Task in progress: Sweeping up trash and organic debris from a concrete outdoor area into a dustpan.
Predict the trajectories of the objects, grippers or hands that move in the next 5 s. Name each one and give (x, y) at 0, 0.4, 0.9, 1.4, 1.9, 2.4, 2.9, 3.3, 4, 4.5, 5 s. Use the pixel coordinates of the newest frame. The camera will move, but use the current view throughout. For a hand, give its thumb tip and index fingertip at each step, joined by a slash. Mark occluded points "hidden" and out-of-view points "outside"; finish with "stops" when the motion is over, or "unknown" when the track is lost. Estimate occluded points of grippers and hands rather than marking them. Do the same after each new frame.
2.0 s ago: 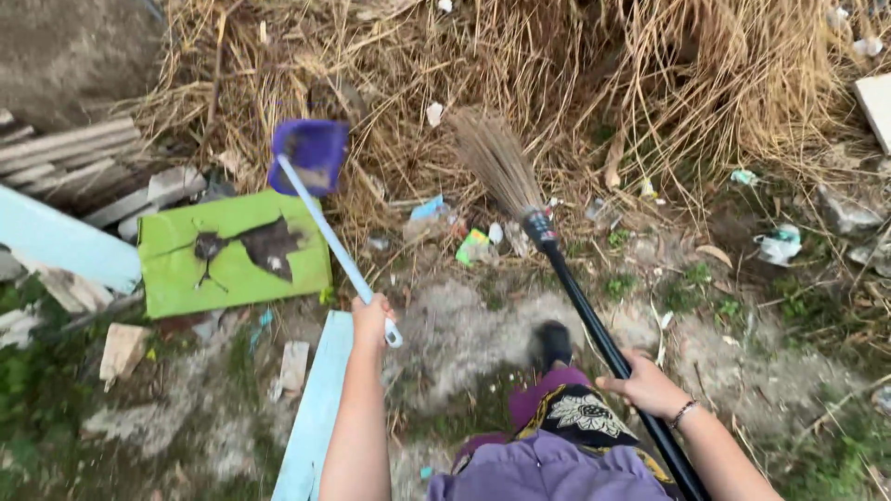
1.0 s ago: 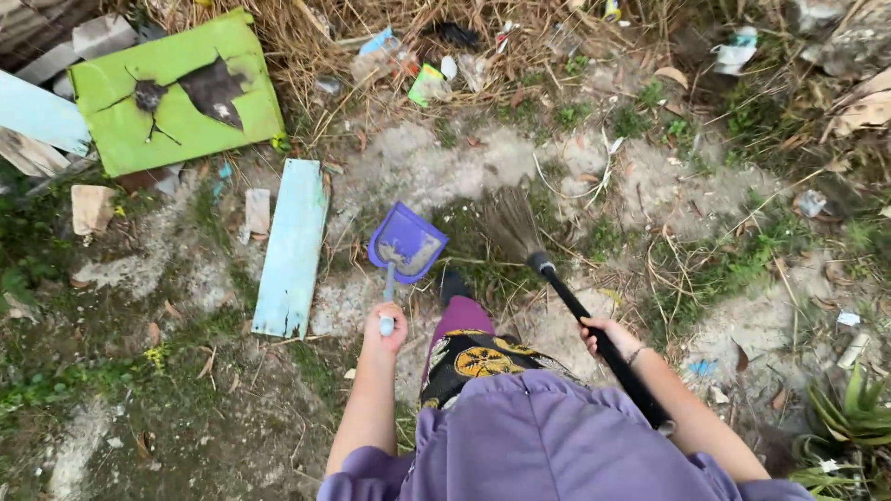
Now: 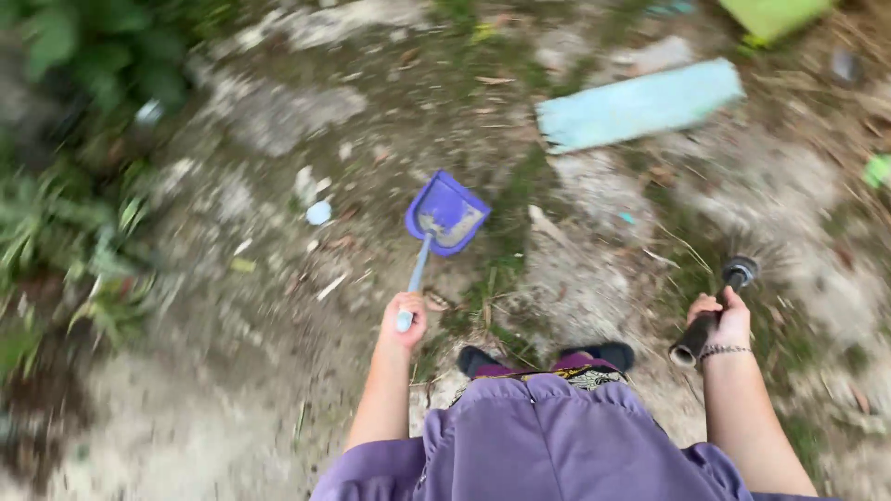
purple long-handled dustpan: (445, 217) (264, 306) (171, 340) (65, 323) (29, 331) outside (1, 354) (13, 352) (30, 252) (53, 168) (53, 132)
straw broom with black handle: (734, 283) (557, 214) (332, 263) (306, 277) (189, 311) (218, 305) (108, 326) (209, 291) (184, 238) (111, 173) (124, 202)
left hand: (406, 291)/(402, 296) (291, 383)/(287, 396) (186, 451)/(190, 447) (87, 416)/(84, 420) (17, 414)/(20, 419) outside outside outside outside outside/(2, 204) (1, 142)/outside
right hand: (727, 282)/(707, 294) (576, 238)/(562, 251) (385, 289)/(383, 292) (342, 295)/(348, 289) (231, 339)/(225, 320) (234, 343)/(236, 346) (134, 353)/(142, 354) (222, 330)/(226, 331) (194, 267)/(197, 269) (107, 210)/(107, 218) (103, 235)/(104, 247)

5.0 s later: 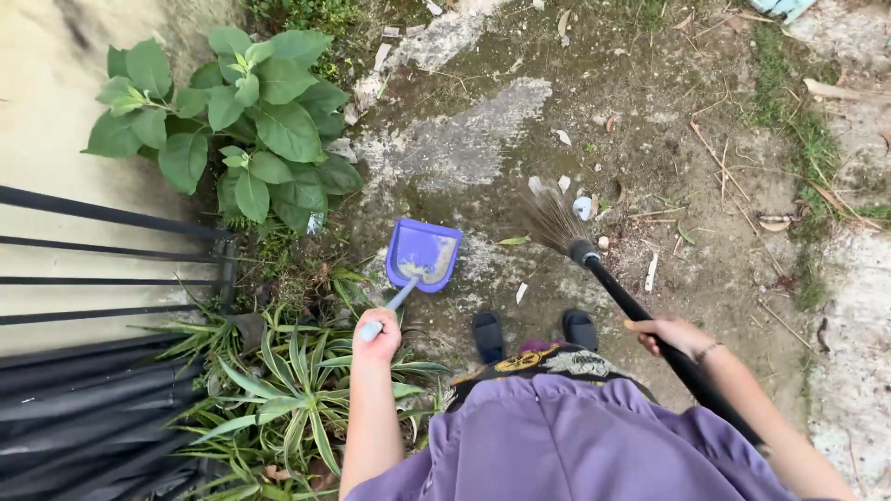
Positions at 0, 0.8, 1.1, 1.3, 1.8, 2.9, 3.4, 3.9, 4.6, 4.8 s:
purple long-handled dustpan: (422, 259) (384, 282) (378, 258) (371, 234) (341, 183) (383, 253) (396, 247) (425, 211) (484, 298) (503, 321)
straw broom with black handle: (603, 277) (496, 240) (461, 190) (414, 138) (396, 115) (419, 163) (510, 187) (585, 198) (683, 265) (708, 268)
left hand: (373, 306)/(369, 314) (339, 312)/(337, 318) (329, 297)/(327, 305) (328, 285)/(329, 289) (309, 244)/(303, 252) (354, 328)/(352, 335) (367, 301)/(366, 306) (384, 258)/(383, 263) (465, 361)/(462, 368) (488, 393)/(487, 403)
right hand: (622, 326)/(641, 337) (535, 279)/(541, 295) (500, 229)/(509, 239) (444, 173)/(450, 179) (414, 135)/(425, 143) (442, 191)/(460, 201) (506, 194)/(514, 204) (614, 225)/(598, 235) (714, 294)/(723, 305) (774, 324)/(783, 332)

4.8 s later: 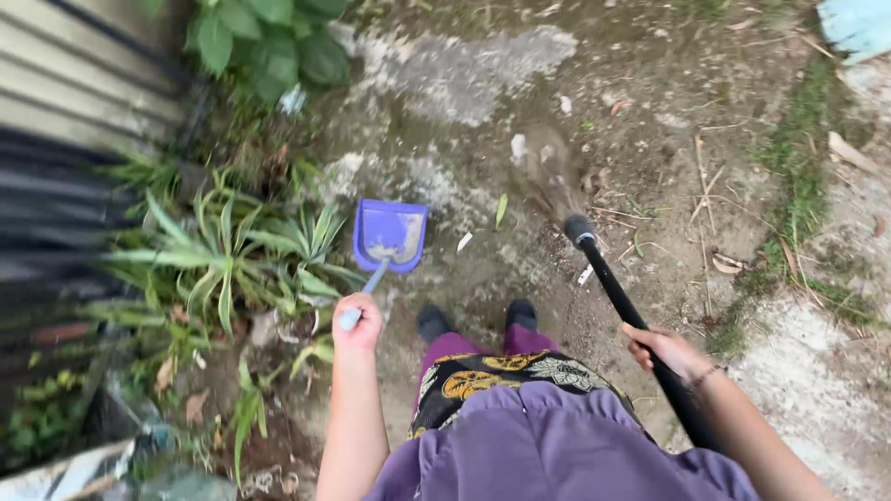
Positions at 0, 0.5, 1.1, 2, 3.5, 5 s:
purple long-handled dustpan: (390, 239) (393, 341) (389, 447) (461, 480) outside outside
straw broom with black handle: (596, 260) (575, 315) (518, 418) (637, 458) (662, 485) (740, 420)
left hand: (347, 295)/(344, 303) (355, 384)/(354, 395) outside outside outside outside
right hand: (625, 328)/(630, 338) (604, 353)/(624, 366) (584, 496)/(586, 484) outside/(715, 499) outside (785, 480)/(766, 443)

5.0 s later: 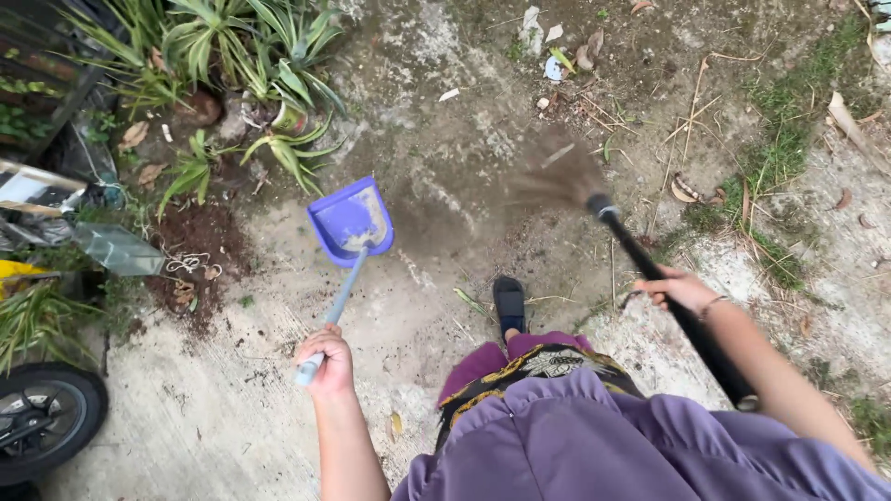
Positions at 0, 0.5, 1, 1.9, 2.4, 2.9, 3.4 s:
purple long-handled dustpan: (351, 225) (341, 336) (359, 489) (378, 404) (501, 298) (589, 225) (588, 241)
straw broom with black handle: (622, 237) (538, 329) (581, 389) (639, 365) (871, 329) (696, 314) (744, 445)
left hand: (311, 329)/(318, 330) (332, 449)/(339, 443) outside outside (467, 389)/(468, 393) (511, 302)/(517, 302) (518, 252)/(510, 251)
right hand: (638, 288)/(638, 270) (586, 374)/(595, 387) (621, 428)/(621, 436) (676, 424)/(680, 423) (853, 412)/(859, 408) (665, 352)/(661, 356) outside/(664, 500)

